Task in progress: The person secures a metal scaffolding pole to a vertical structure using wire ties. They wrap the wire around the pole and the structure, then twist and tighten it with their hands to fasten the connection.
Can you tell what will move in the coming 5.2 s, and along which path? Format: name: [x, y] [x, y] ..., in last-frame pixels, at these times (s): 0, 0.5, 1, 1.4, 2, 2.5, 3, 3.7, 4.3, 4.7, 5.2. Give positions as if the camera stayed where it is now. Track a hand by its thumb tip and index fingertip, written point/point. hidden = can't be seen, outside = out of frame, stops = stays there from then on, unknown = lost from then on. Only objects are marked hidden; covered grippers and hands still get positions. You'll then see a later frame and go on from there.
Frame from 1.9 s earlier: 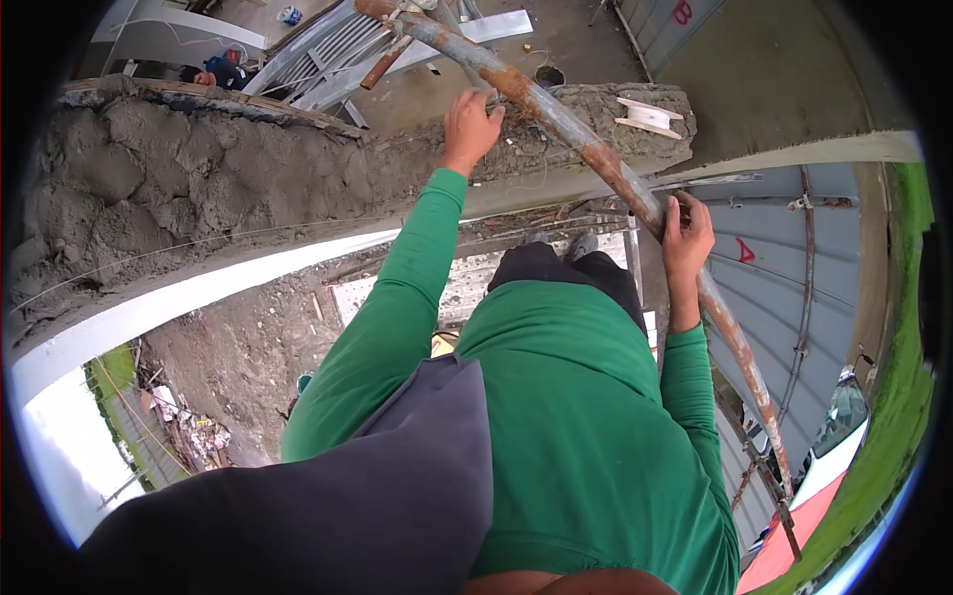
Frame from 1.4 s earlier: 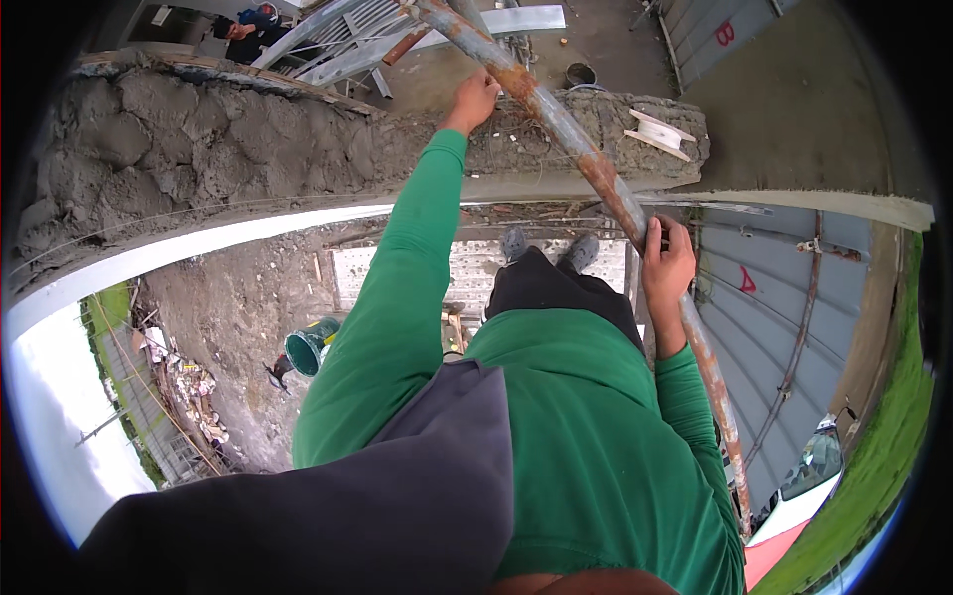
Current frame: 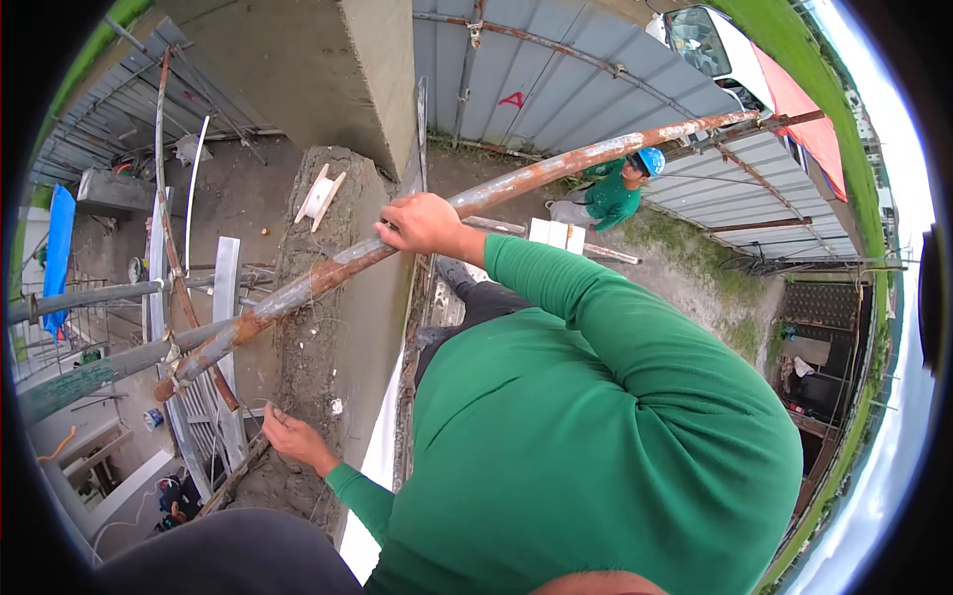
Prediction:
thin pale wire strand: [268, 405] [264, 419] [278, 400] [367, 391] hidden hidden hidden hidden hidden hidden hidden
left hand: [272, 417]/[266, 410] [270, 426]/[277, 435] [309, 399]/[321, 413] [382, 389]/[376, 397] [416, 406]/[405, 408] [286, 320]/[280, 313] [281, 289]/[284, 291] [274, 278]/[268, 279] [276, 287]/[276, 285] [275, 321]/[277, 322] [276, 288]/[271, 284]
right hand: [379, 229]/[396, 225] [382, 217]/[394, 211] [381, 231]/[389, 214] [398, 248]/[405, 214] [395, 248]/[404, 214] [398, 240]/[395, 209] [397, 240]/[397, 209] [400, 234]/[397, 205] [402, 228]/[402, 199] [403, 227]/[403, 197] [406, 240]/[403, 212]

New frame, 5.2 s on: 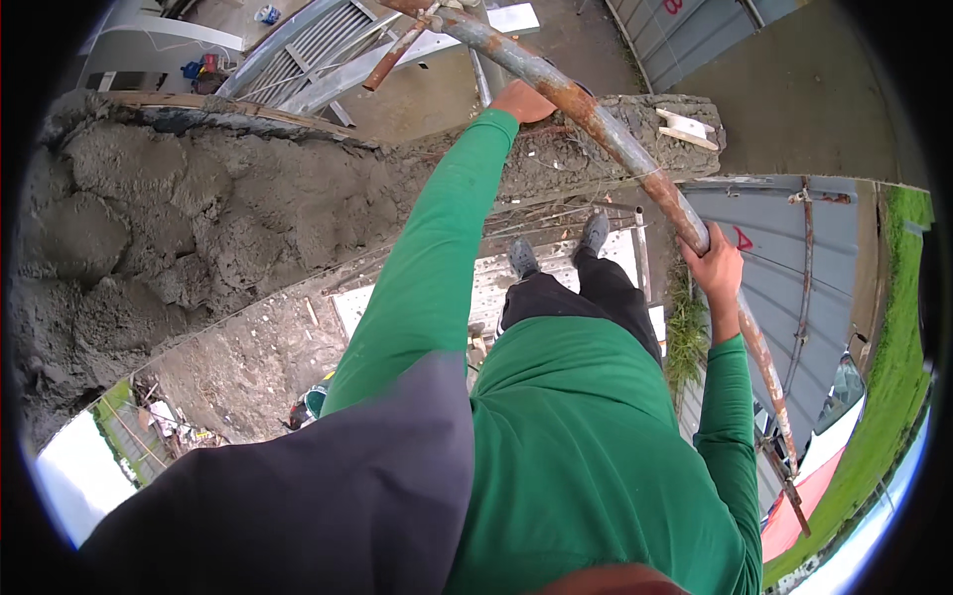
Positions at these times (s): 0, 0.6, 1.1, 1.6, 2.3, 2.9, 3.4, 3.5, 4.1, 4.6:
thin metal tie wire: hidden [529, 127] [550, 126] [551, 126] [558, 126] [489, 107] [519, 97] stops
left hand: [554, 96]/[549, 86] [529, 113]/[516, 99] [542, 123]/[537, 124] [548, 118]/[540, 119] [545, 122]/[540, 116] [494, 100]/[485, 93] [501, 94]/[498, 88] [497, 90]/[496, 83] [520, 88]/[503, 87] [531, 92]/[514, 94]
right hand: [682, 239]/[702, 227] [678, 241]/[697, 226] [682, 238]/[703, 220] [681, 240]/[702, 223] [680, 240]/[700, 223] [697, 182]/[695, 180] [548, 76]/[546, 79] [536, 79]/[534, 78] [504, 83]/[504, 78] [504, 88]/[501, 76]

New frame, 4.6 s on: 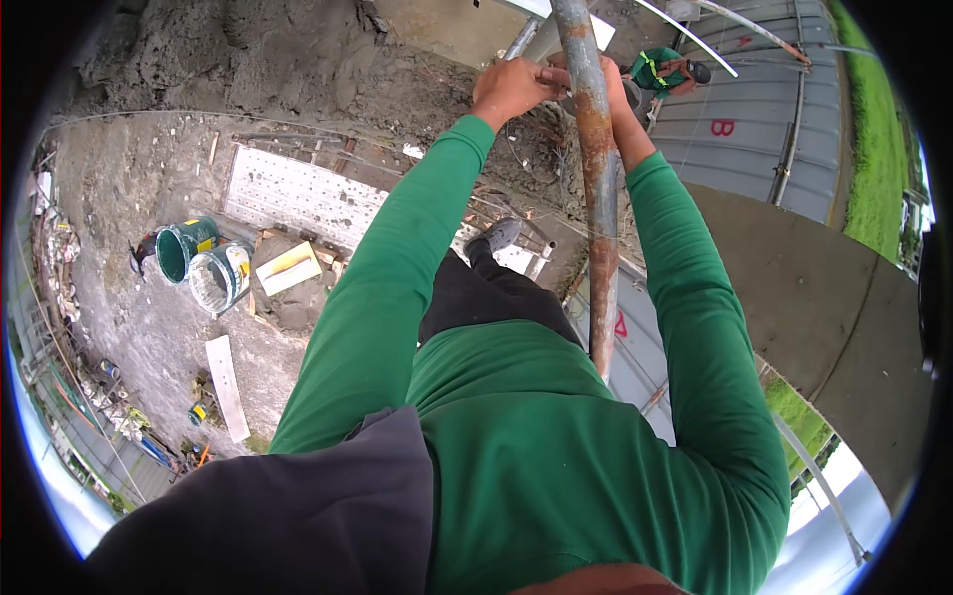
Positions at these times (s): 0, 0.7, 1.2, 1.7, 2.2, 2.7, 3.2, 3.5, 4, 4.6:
left hand: [565, 96]/[549, 85] [570, 98]/[562, 82] [570, 94]/[555, 81] [568, 89]/[556, 79] [568, 90]/[554, 75] [569, 89]/[557, 73] [571, 93]/[560, 72] [558, 84]/[559, 67] [559, 62]/[551, 65] [550, 62]/[544, 74]
right hand: [548, 74]/[554, 63] [584, 74]/[584, 74] [565, 77]/[571, 66] [561, 71]/[568, 60] [564, 69]/[571, 59] [577, 71]/[582, 63] [579, 72]/[569, 68] [576, 69]/[565, 66] [564, 76]/[568, 68] [555, 70]/[556, 73]

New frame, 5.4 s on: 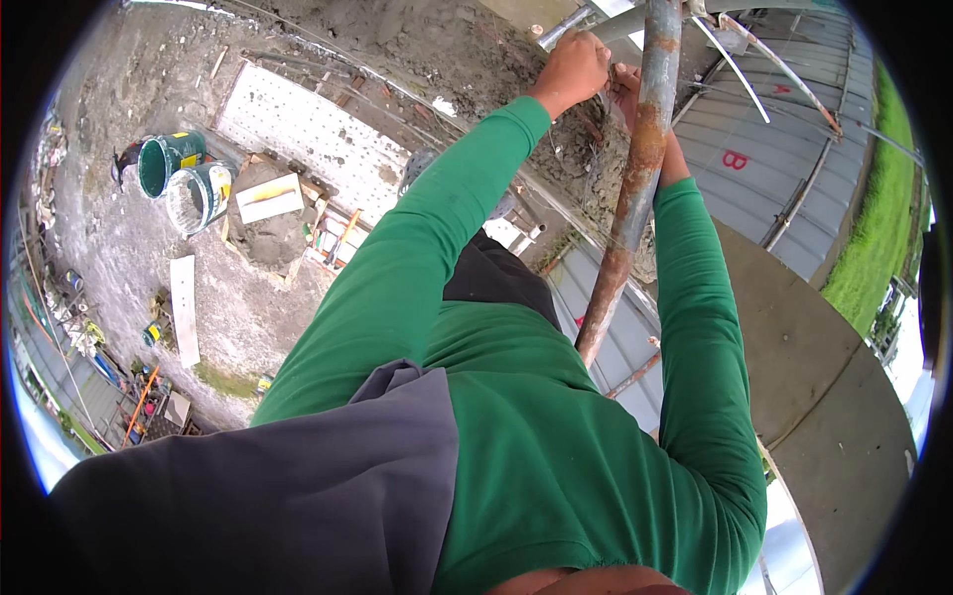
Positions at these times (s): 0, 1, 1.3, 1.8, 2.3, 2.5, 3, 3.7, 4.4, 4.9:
left hand: [605, 48]/[596, 53] [605, 59]/[594, 63] [614, 69]/[605, 69] [613, 58]/[605, 58] [604, 61]/[591, 68] [609, 61]/[593, 65] [617, 79]/[613, 76] [603, 56]/[591, 65] [621, 81]/[614, 80] [616, 69]/[607, 71]
right hand: [616, 62]/[609, 65] [602, 74]/[597, 73] [602, 73]/[593, 71] [591, 80]/[601, 73] [603, 74]/[605, 77] [607, 75]/[608, 81] [617, 76]/[603, 76] [598, 75]/[601, 76] [601, 83]/[599, 79] [591, 86]/[599, 85]

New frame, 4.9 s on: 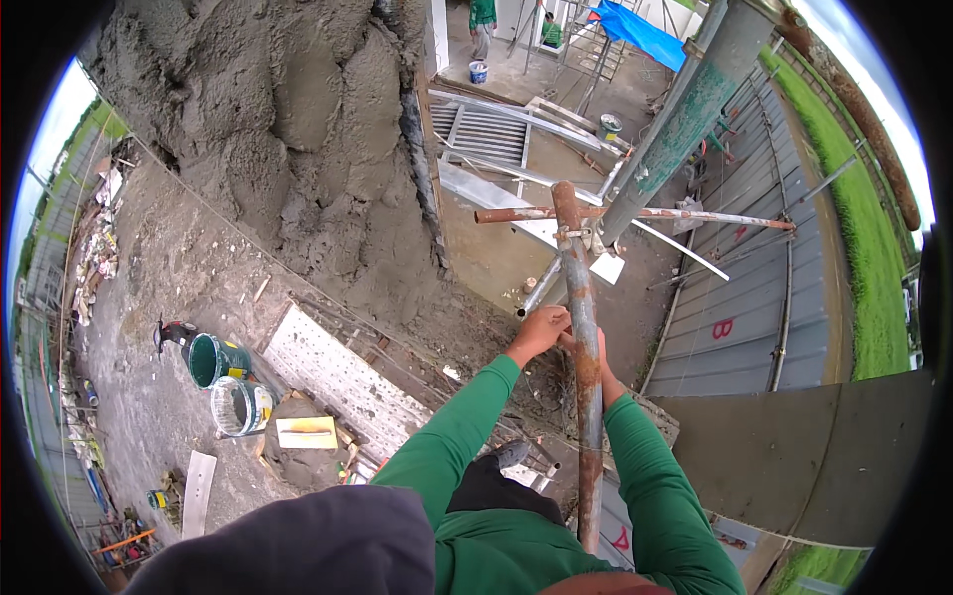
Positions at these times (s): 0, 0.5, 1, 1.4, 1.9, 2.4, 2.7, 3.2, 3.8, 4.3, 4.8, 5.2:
thin metal tie wire: [567, 330] [565, 329] [579, 326] [575, 328] [558, 329] [556, 334] [566, 331] [560, 331] [558, 341] stops
left hand: [571, 316]/[567, 319] [566, 314]/[561, 321] [574, 325]/[571, 323] [574, 314]/[571, 310] [562, 319]/[556, 324] [547, 327]/[539, 324] [564, 325]/[563, 320] [564, 316]/[561, 321] [563, 334]/[560, 334] [557, 332]/[557, 324] [561, 324]/[559, 331] [553, 331]/[549, 336]
right hand: [557, 336]/[565, 332] [569, 334]/[573, 334] [575, 322]/[571, 319] [559, 333]/[560, 324] [560, 327]/[564, 324] [563, 334]/[568, 328] [552, 344]/[556, 333] [556, 338]/[560, 334] [557, 333]/[564, 330] [546, 349]/[551, 338] [549, 349]/[557, 339] [562, 336]/[563, 338]

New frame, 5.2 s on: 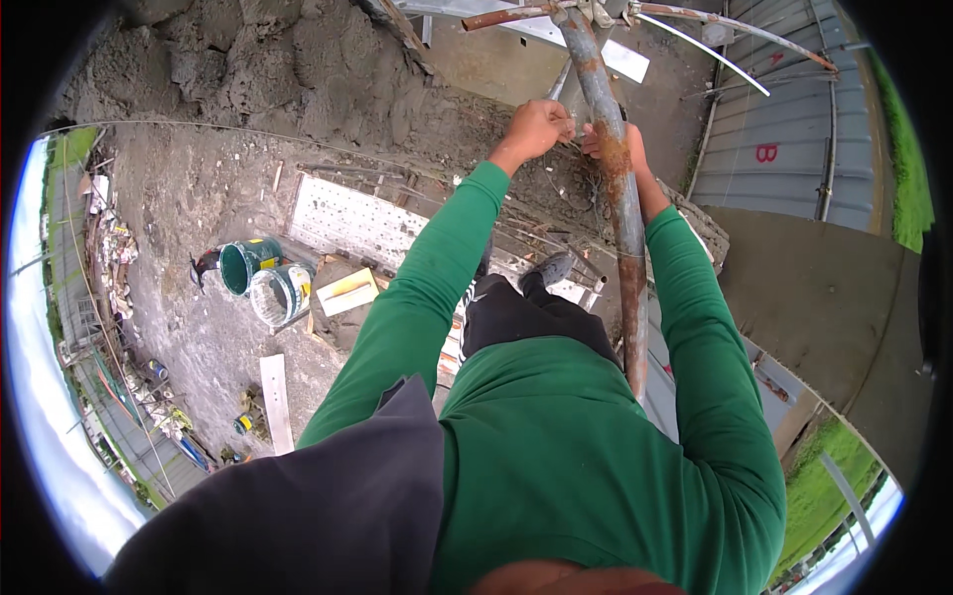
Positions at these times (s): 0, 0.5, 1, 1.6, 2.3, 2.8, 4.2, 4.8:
thin metal tie wire: [575, 129] [583, 131] [591, 130] [599, 133] [596, 131] [592, 128] [586, 129] [597, 139]
left hand: [573, 123]/[570, 129] [592, 121]/[584, 116] [592, 116]/[590, 122] [605, 129]/[598, 128] [587, 123]/[589, 115] [597, 116]/[592, 103] [563, 143]/[554, 134] [589, 136]/[587, 123]
right hand: [585, 129]/[587, 131] [583, 141]/[588, 132] [583, 140]/[591, 132] [598, 127]/[595, 125] [601, 135]/[607, 135] [588, 140]/[591, 135] [588, 144]/[595, 134] [619, 144]/[619, 142]

